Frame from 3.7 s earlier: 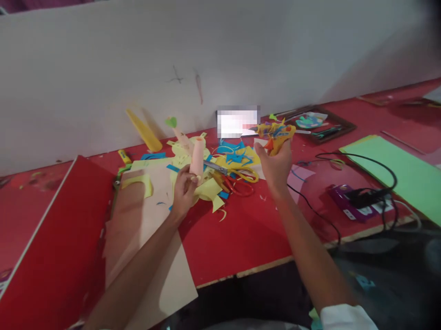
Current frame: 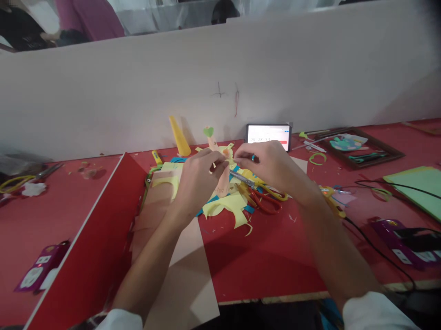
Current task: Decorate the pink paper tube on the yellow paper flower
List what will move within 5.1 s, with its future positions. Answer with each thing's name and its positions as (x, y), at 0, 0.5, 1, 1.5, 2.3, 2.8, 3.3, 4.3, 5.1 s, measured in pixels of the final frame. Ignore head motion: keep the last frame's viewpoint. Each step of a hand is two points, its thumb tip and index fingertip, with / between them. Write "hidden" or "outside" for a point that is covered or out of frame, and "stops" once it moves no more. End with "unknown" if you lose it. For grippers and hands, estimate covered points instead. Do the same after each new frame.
small yellow paper cutout: (231, 160) (228, 154) (228, 152) (228, 152) (228, 152) (227, 152) (227, 152) hidden hidden
left hand: (224, 163)/(224, 168) (220, 161)/(222, 166) (220, 159)/(221, 164) (220, 158)/(222, 160) (220, 159)/(222, 160) (225, 159)/(221, 153) (228, 159)/(223, 153) (223, 174)/(225, 175) (224, 170)/(212, 171)
right hand: (235, 159)/(234, 164) (232, 155)/(233, 161) (230, 155)/(233, 160) (233, 153)/(234, 160) (231, 154)/(233, 159) (232, 158)/(232, 159) (233, 156)/(234, 160) (234, 173)/(210, 160) (263, 186)/(254, 181)

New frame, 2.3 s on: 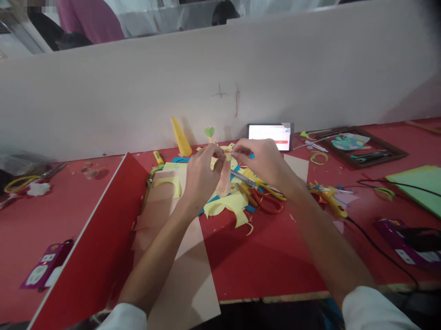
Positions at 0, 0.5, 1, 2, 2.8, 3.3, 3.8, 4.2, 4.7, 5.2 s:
pink paper tube on yellow flower base: (225, 179) (225, 179) (225, 179) hidden (225, 180) (225, 169) (220, 170) (221, 175) stops
yellow paper scrap with curved cutouts: (230, 205) (230, 205) (230, 205) (230, 205) (230, 205) (230, 205) (230, 205) (230, 205) (245, 196) (258, 191)
left hand: (221, 158)/(223, 159) (226, 158)/(222, 152) (229, 158)/(223, 152) (223, 173)/(226, 174) (224, 169)/(213, 170) (230, 180)/(227, 166) (229, 178)/(220, 167) (230, 187)/(220, 171) (228, 190)/(219, 175) (223, 201)/(223, 190)
right hand: (231, 153)/(233, 158) (233, 157)/(233, 159) (234, 156)/(235, 159) (235, 171)/(211, 159) (263, 185)/(254, 180) (260, 192)/(260, 185) (267, 193)/(267, 181) (265, 190)/(263, 180) (250, 194)/(247, 180) (266, 186)/(267, 185)

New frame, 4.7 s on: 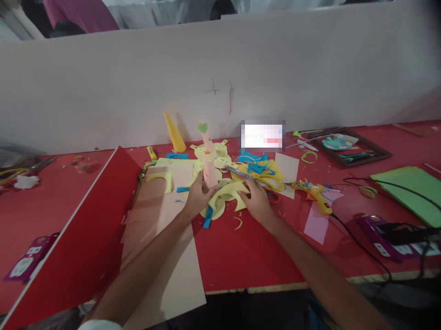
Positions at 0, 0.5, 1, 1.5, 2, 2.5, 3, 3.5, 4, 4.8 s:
pink paper tube on yellow flower base: (209, 173) (210, 173) (210, 180) (206, 165) (192, 157) (205, 160) (171, 145) (209, 167) (222, 175) (222, 174)
small yellow paper cutout: hidden hidden hidden (201, 147) (194, 143) (204, 145) (168, 129) (204, 148) (210, 153) (220, 160)
yellow paper scrap with curved cutouts: (232, 191) (244, 186) (238, 197) (241, 196) stops
left hand: (218, 186)/(210, 171) (211, 196)/(211, 185) (219, 161)/(208, 146) (212, 151)/(208, 146) (203, 147)/(196, 141) (211, 150)/(206, 148) (177, 134)/(172, 136) (212, 152)/(208, 153) (226, 163)/(220, 161) (228, 166)/(224, 161)
right hand: (240, 190)/(237, 177) (254, 182)/(256, 182) (240, 195)/(241, 192) (277, 173)/(273, 175) (246, 194)/(235, 185) (233, 193)/(238, 188) (251, 187)/(249, 184) (257, 179)/(251, 176) (249, 187)/(243, 185) (245, 191)/(240, 188)

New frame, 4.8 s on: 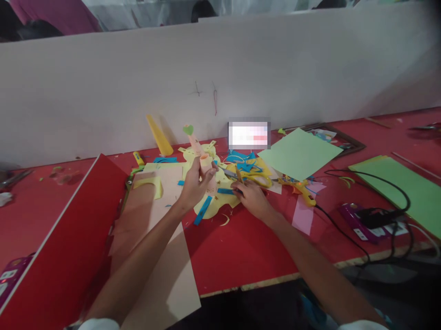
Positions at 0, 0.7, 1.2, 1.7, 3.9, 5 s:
small yellow paper cutout: (206, 162) hidden hidden hidden hidden (208, 149)
light green paper sheet: (300, 154) (300, 154) (300, 154) (300, 154) (152, 225) (153, 221)
yellow marker pen: hidden hidden (284, 152) (278, 151) (272, 154) (239, 152)
left hand: (214, 168)/(211, 163) (217, 168)/(208, 164) (174, 147)/(177, 139) (186, 170)/(186, 150) (123, 219)/(116, 204) (220, 147)/(214, 151)
right hand: (235, 190)/(230, 188) (239, 185)/(238, 184) (276, 167)/(279, 161) (278, 163)/(274, 162) (263, 146)/(243, 145) (219, 149)/(222, 147)

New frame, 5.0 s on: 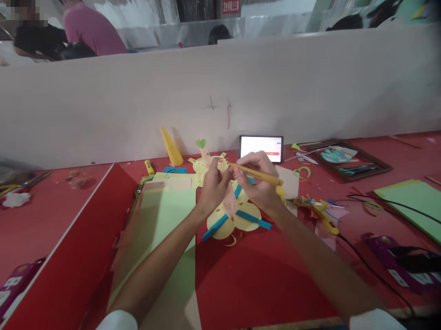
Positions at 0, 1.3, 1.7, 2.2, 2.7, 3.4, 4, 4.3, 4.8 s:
yellow marker pen: (258, 174) (245, 177) (244, 177) (244, 176) (244, 176) stops
right hand: (236, 169)/(239, 167) (227, 174)/(229, 172) (227, 175)/(227, 173) (229, 172)/(228, 172) (228, 173)/(228, 171) (230, 170)/(230, 168) (230, 171)/(231, 168) (229, 171)/(231, 169) (228, 174)/(227, 172)

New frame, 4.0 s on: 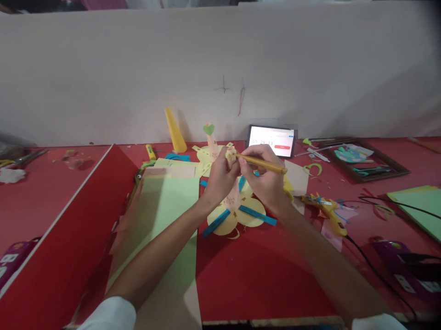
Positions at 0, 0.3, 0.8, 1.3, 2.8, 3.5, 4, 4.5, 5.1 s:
pink paper tube on yellow flower base: (234, 189) (234, 189) (234, 189) (234, 189) (233, 189) (233, 189) (235, 181) stops
small yellow paper cutout: (232, 156) (231, 155) (232, 155) (232, 155) (231, 156) (231, 155) (234, 146) (238, 141) (243, 142)
yellow marker pen: (263, 163) (262, 163) (260, 164) (263, 164) (261, 162) (268, 161) (277, 167) (268, 171) (274, 169)
left hand: (241, 158)/(236, 161) (242, 158)/(235, 161) (244, 159)/(234, 163) (244, 158)/(234, 163) (240, 160)/(233, 162) (243, 161)/(235, 160) (245, 174)/(239, 167) (245, 171)/(241, 164) (248, 172)/(245, 163)
right hand: (242, 160)/(244, 158) (241, 161)/(244, 159) (240, 164)/(239, 162) (240, 163)/(240, 162) (241, 162)/(242, 160) (244, 159)/(248, 158) (254, 160)/(248, 160) (246, 169)/(244, 167) (251, 163)/(247, 162)

